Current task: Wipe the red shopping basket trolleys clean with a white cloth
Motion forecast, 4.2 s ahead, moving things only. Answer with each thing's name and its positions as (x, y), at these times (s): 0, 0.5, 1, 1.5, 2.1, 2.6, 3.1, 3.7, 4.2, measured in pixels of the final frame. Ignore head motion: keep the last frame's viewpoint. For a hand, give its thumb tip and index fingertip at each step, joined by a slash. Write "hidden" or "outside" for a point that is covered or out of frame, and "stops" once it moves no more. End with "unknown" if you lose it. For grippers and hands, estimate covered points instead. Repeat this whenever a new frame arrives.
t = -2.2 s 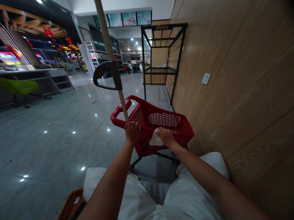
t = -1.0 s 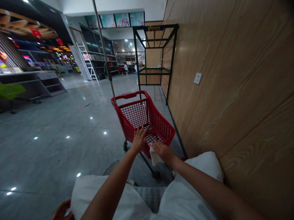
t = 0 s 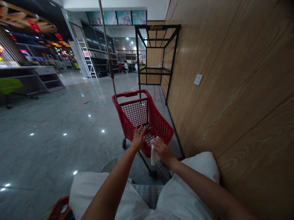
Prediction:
white cloth: (154, 154) (156, 152) (151, 155) (147, 156) (156, 151) (162, 147) (151, 146) (153, 144) (161, 141)
left hand: (142, 137)/(146, 128) (140, 137)/(144, 128) (139, 137)/(143, 128) (139, 137)/(143, 128) (140, 136)/(144, 126) (140, 135)/(142, 126) (148, 144)/(148, 137) (144, 145)/(146, 136) (142, 147)/(143, 140)
right hand: (155, 147)/(151, 143) (157, 146)/(152, 142) (153, 148)/(148, 144) (149, 149)/(144, 144) (156, 145)/(152, 142) (162, 141)/(160, 140) (153, 141)/(149, 137) (155, 141)/(150, 137) (165, 139)/(159, 135)

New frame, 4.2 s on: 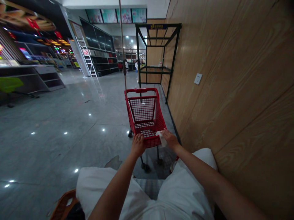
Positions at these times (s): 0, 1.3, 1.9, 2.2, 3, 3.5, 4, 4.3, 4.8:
red shopping basket trolley: (145, 117) (145, 118) (145, 118) (146, 118) (148, 121) (152, 121) (158, 120) (160, 120) (161, 120)
white cloth: (162, 138) (162, 141) (156, 143) (156, 144) (159, 147) (155, 139) (158, 137) (154, 144) (152, 144)
left hand: (144, 143)/(145, 137) (144, 143)/(146, 137) (142, 144)/(144, 138) (147, 145)/(147, 137) (136, 147)/(139, 142) (134, 143)/(137, 134) (151, 146)/(150, 136) (149, 143)/(150, 135) (148, 142)/(149, 134)
right hand: (166, 136)/(160, 133) (165, 136)/(159, 133) (158, 139)/(153, 136) (157, 142)/(152, 136) (161, 144)/(155, 141) (156, 138)/(151, 135) (161, 135)/(156, 131) (150, 141)/(147, 136) (150, 139)/(146, 135)

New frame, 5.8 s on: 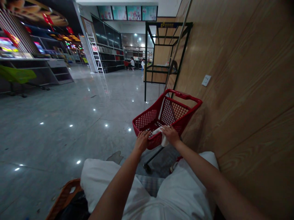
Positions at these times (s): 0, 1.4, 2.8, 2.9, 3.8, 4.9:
red shopping basket trolley: (164, 119) (156, 121) (158, 122) stops
white cloth: (162, 136) (156, 133) (179, 124) (175, 126) (155, 135) (165, 134)
left hand: (152, 141)/(151, 132) (147, 136)/(145, 123) (144, 136)/(147, 126) (145, 136)/(147, 126) (145, 137)/(146, 127) (147, 137)/(145, 130)
right hand: (164, 132)/(160, 129) (153, 126)/(150, 123) (183, 119)/(181, 117) (173, 123)/(173, 119) (152, 131)/(153, 127) (161, 129)/(162, 127)

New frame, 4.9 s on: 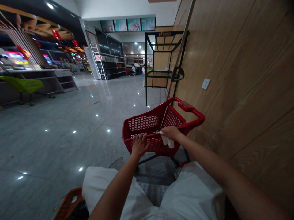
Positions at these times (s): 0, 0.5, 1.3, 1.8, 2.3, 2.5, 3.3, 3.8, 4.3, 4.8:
red shopping basket trolley: (158, 128) (159, 129) (156, 129) (152, 130) (147, 128) (143, 128) (140, 129) (139, 129) (142, 128) (148, 126)
white cloth: (167, 139) (162, 143) (157, 142) (176, 133) (171, 124) (163, 126) (161, 112) (155, 123) (157, 117) (162, 116)
left hand: (148, 143)/(146, 135) (147, 136)/(146, 139) (144, 135)/(143, 138) (137, 134)/(136, 137) (138, 127)/(138, 123) (158, 123)/(158, 119) (165, 131)/(166, 131) (162, 131)/(161, 137) (152, 134)/(150, 142) (151, 132)/(148, 139)
right hand: (162, 134)/(164, 133) (156, 137)/(157, 135) (154, 136)/(154, 135) (178, 128)/(175, 127) (173, 125)/(175, 124) (165, 127)/(166, 127) (171, 120)/(167, 115) (164, 121)/(162, 123) (165, 115)/(161, 114) (168, 114)/(165, 114)

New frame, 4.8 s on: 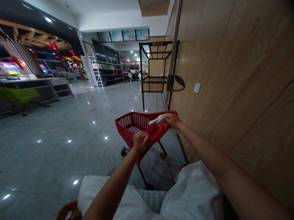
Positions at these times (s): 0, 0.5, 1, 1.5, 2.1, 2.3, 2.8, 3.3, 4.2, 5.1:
red shopping basket trolley: (144, 131) (146, 129) (147, 129) (146, 129) (146, 128) (146, 128) (144, 128) (138, 128) (141, 130) (145, 129)
white cloth: (158, 120) (152, 121) (158, 118) (158, 117) (156, 121) (161, 118) (166, 122) (157, 141) (150, 137) (149, 136)
left hand: (147, 136)/(144, 144) (158, 127)/(153, 121) (155, 128)/(150, 122) (154, 127)/(150, 121) (152, 126)/(150, 121) (151, 126)/(150, 121) (137, 125)/(140, 121) (150, 123)/(150, 117) (142, 130)/(143, 124) (138, 130)/(138, 119)
right hand: (163, 118)/(161, 118) (156, 120)/(152, 120) (163, 122)/(158, 119) (158, 122)/(153, 119) (157, 124)/(151, 121) (166, 117)/(163, 117) (167, 120)/(165, 121) (156, 133)/(148, 129) (150, 124)/(146, 123) (146, 131)/(145, 126)

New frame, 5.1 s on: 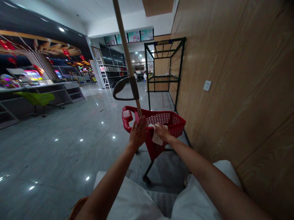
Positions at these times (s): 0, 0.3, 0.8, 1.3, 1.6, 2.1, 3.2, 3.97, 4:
red shopping basket trolley: (153, 128) (154, 128) (154, 128) (151, 124) (149, 124) (149, 123) (150, 122) (150, 126) (151, 126)
white cloth: (157, 136) (156, 136) (149, 141) (168, 138) (165, 138) (173, 139) (169, 144) (168, 149) (169, 149)
left hand: (146, 129)/(146, 119) (152, 131)/(148, 122) (146, 131)/(141, 122) (146, 125)/(142, 119) (163, 130)/(160, 126) (159, 129)/(157, 130) (150, 130)/(149, 129) (159, 143)/(159, 137) (158, 144)/(158, 137)
right hand: (154, 130)/(152, 126) (155, 131)/(152, 127) (142, 132)/(140, 129) (166, 133)/(167, 131) (162, 130)/(163, 131) (171, 135)/(170, 133) (169, 145)/(165, 142) stops

